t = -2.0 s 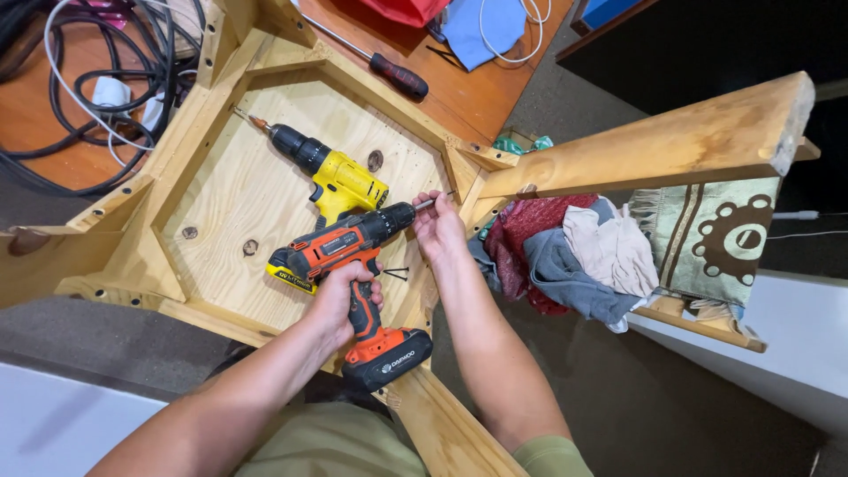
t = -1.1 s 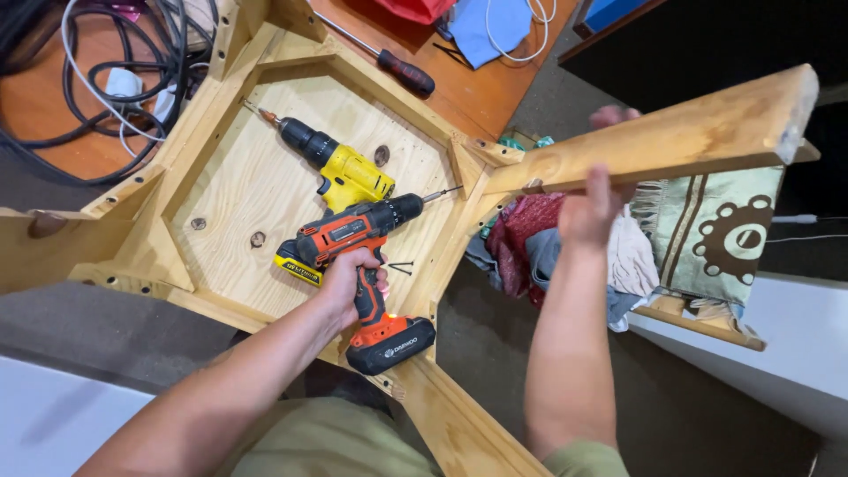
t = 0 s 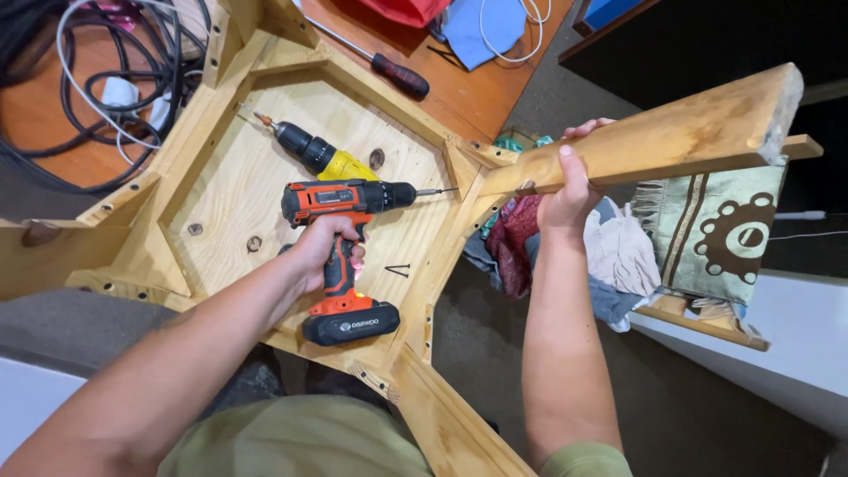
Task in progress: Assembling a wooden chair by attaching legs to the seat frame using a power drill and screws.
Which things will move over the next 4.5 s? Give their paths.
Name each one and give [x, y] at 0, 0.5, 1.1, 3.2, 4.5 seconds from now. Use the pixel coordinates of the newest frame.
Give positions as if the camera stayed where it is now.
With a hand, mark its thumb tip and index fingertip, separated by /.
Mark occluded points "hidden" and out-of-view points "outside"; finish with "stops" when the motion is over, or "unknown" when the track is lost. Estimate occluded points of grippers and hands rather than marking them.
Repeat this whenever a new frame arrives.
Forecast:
orange and black cordless drill: [337, 203] [336, 191] [341, 183] [230, 343] [333, 203]
yellow cordless drill: [339, 167] [339, 167] [339, 167] [204, 148] [245, 151]
left hand: [356, 236]/[364, 239] [355, 229]/[357, 229] [357, 224]/[356, 222] [188, 447]/[194, 394] [346, 237]/[359, 234]
right hand: [561, 145]/[606, 121] [560, 147]/[607, 119] [558, 152]/[611, 119] [207, 148]/[233, 104] [777, 118]/[716, 88]

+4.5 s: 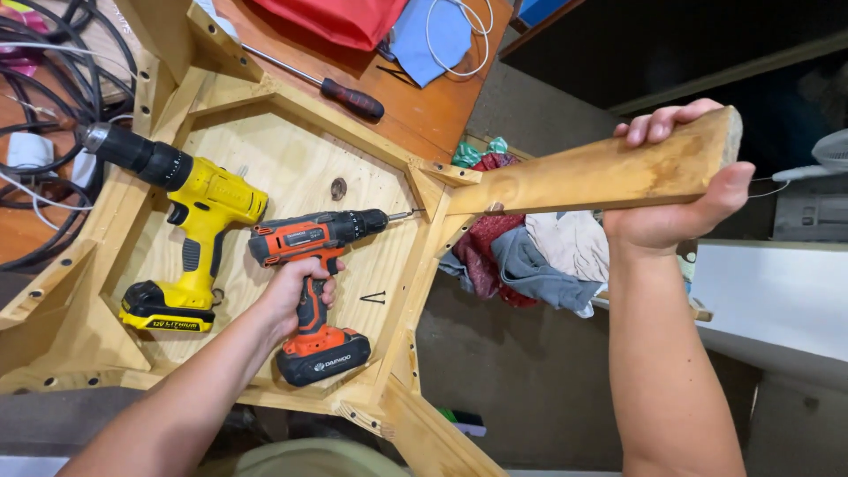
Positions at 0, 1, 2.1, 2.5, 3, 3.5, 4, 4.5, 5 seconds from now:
orange and black cordless drill: [307, 240] [304, 232] [316, 225] [317, 230] [290, 233] [213, 310] [186, 327] [177, 335] [183, 344]
left hand: [325, 274]/[338, 268] [318, 267]/[334, 263] [330, 260]/[333, 260] [333, 265]/[346, 264] [307, 272]/[321, 268] [247, 342]/[246, 368] [223, 367]/[221, 392] [214, 376]/[215, 395] [188, 397]/[182, 412]
right hand: [740, 169]/[678, 129] [730, 163]/[666, 127] [726, 169]/[665, 123] [725, 163]/[659, 121] [643, 239]/[650, 204] [373, 306]/[377, 297] [362, 339]/[363, 342] [357, 344]/[364, 351] [367, 341]/[372, 352]

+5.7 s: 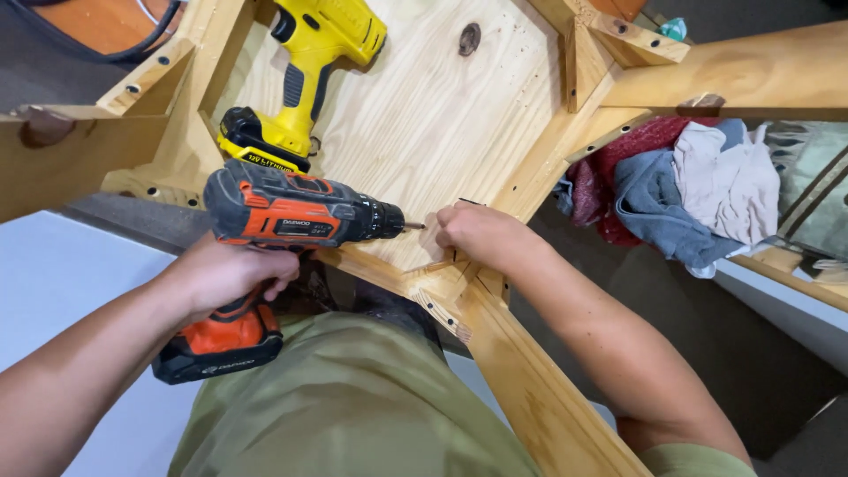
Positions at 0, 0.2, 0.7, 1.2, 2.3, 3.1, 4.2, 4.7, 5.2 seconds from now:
orange and black cordless drill: [289, 216] [286, 220] [280, 220] [292, 214] [352, 170] [378, 141] [383, 143] [378, 165] [367, 141]
black screw: hidden hidden [447, 242] [451, 245] [447, 250] [467, 261] [468, 259] [470, 262] hidden
left hand: [289, 273]/[283, 287] [289, 275]/[286, 284] [287, 272]/[287, 281] [291, 268]/[290, 274] [343, 228]/[344, 218] [356, 191]/[361, 208] [359, 180]/[359, 198] [359, 204]/[361, 222] [356, 202]/[358, 209]
right hand: [449, 242]/[457, 253] [450, 243]/[455, 253] [443, 252]/[433, 253] [445, 255]/[438, 251] [443, 261]/[445, 251] [519, 248]/[526, 240] [520, 240]/[516, 220] [519, 242]/[516, 221] [491, 220]/[494, 220]

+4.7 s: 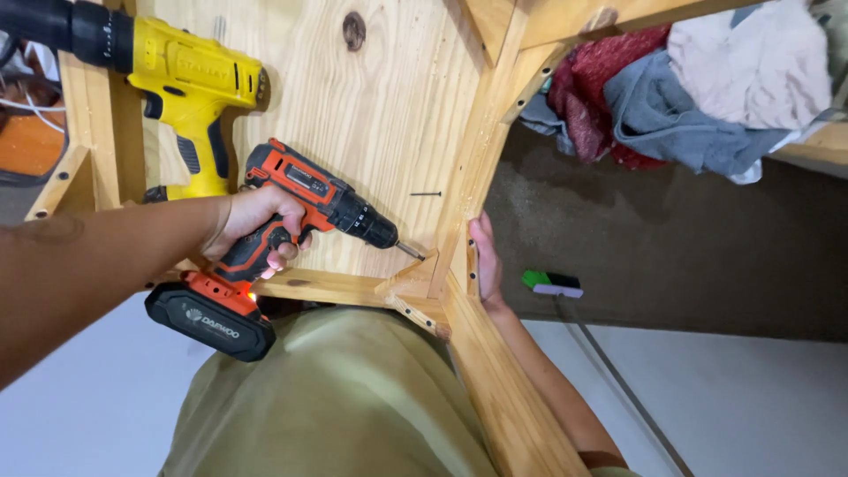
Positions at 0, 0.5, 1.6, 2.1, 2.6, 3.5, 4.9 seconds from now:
orange and black cordless drill: [303, 189] [257, 181] outside outside outside outside hidden
yellow cordless drill: [192, 80] [192, 80] [192, 80] [171, 81] [313, 151] outside outside
left hand: [295, 234]/[306, 249] [265, 244]/[279, 246] outside unknown
right hand: [474, 221]/[476, 196] [437, 208]/[438, 208] [398, 357]/[415, 371] [100, 134]/[165, 133] [281, 187]/[304, 192] outside outside

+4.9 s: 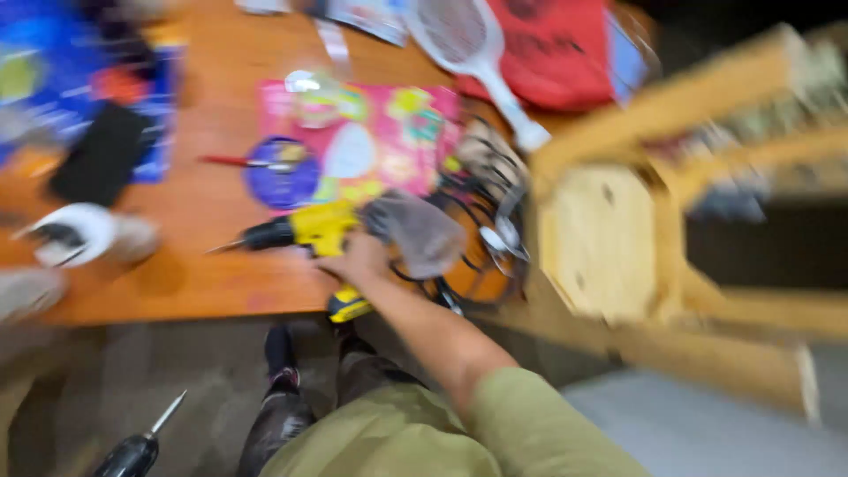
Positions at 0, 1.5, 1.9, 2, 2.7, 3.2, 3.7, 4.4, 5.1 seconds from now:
yellow cordless drill: [325, 232] [502, 278] [502, 278] [502, 278] [502, 278] [502, 278] [502, 278] [502, 278] hidden
black screw: hidden [609, 362] [621, 323] [614, 320] [576, 300] [578, 300] [575, 306] stops
right hand: [313, 264]/[343, 248] [607, 366]/[612, 361] [622, 320]/[625, 308] [600, 305]/[603, 293] [576, 303]/[575, 299] [578, 302]/[576, 302] [576, 308]/[574, 310] [572, 312]/[562, 308] [572, 308]/[568, 305]

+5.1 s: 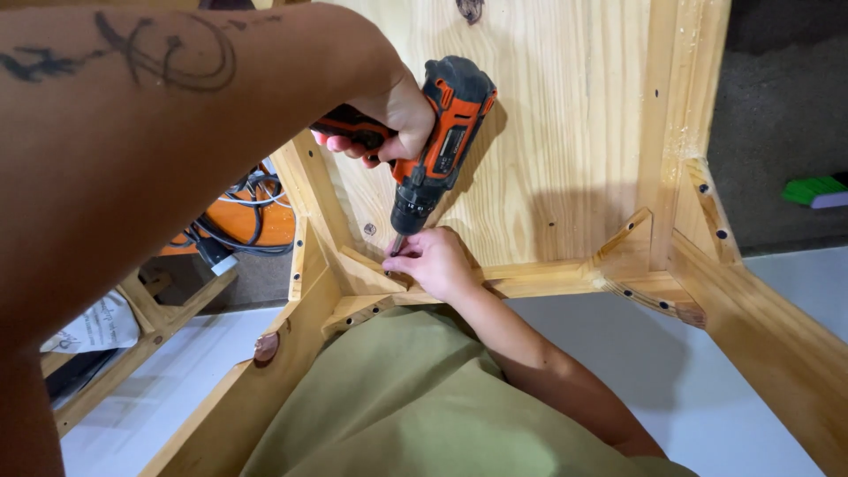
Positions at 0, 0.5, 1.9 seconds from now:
orange and black cordless drill: [441, 136] [449, 135] [449, 169]
left hand: [382, 152]/[366, 158] [400, 149]/[383, 156] [362, 199]/[354, 189]
right hand: [382, 265]/[386, 256] [472, 252]/[483, 273] [493, 253]/[492, 270]

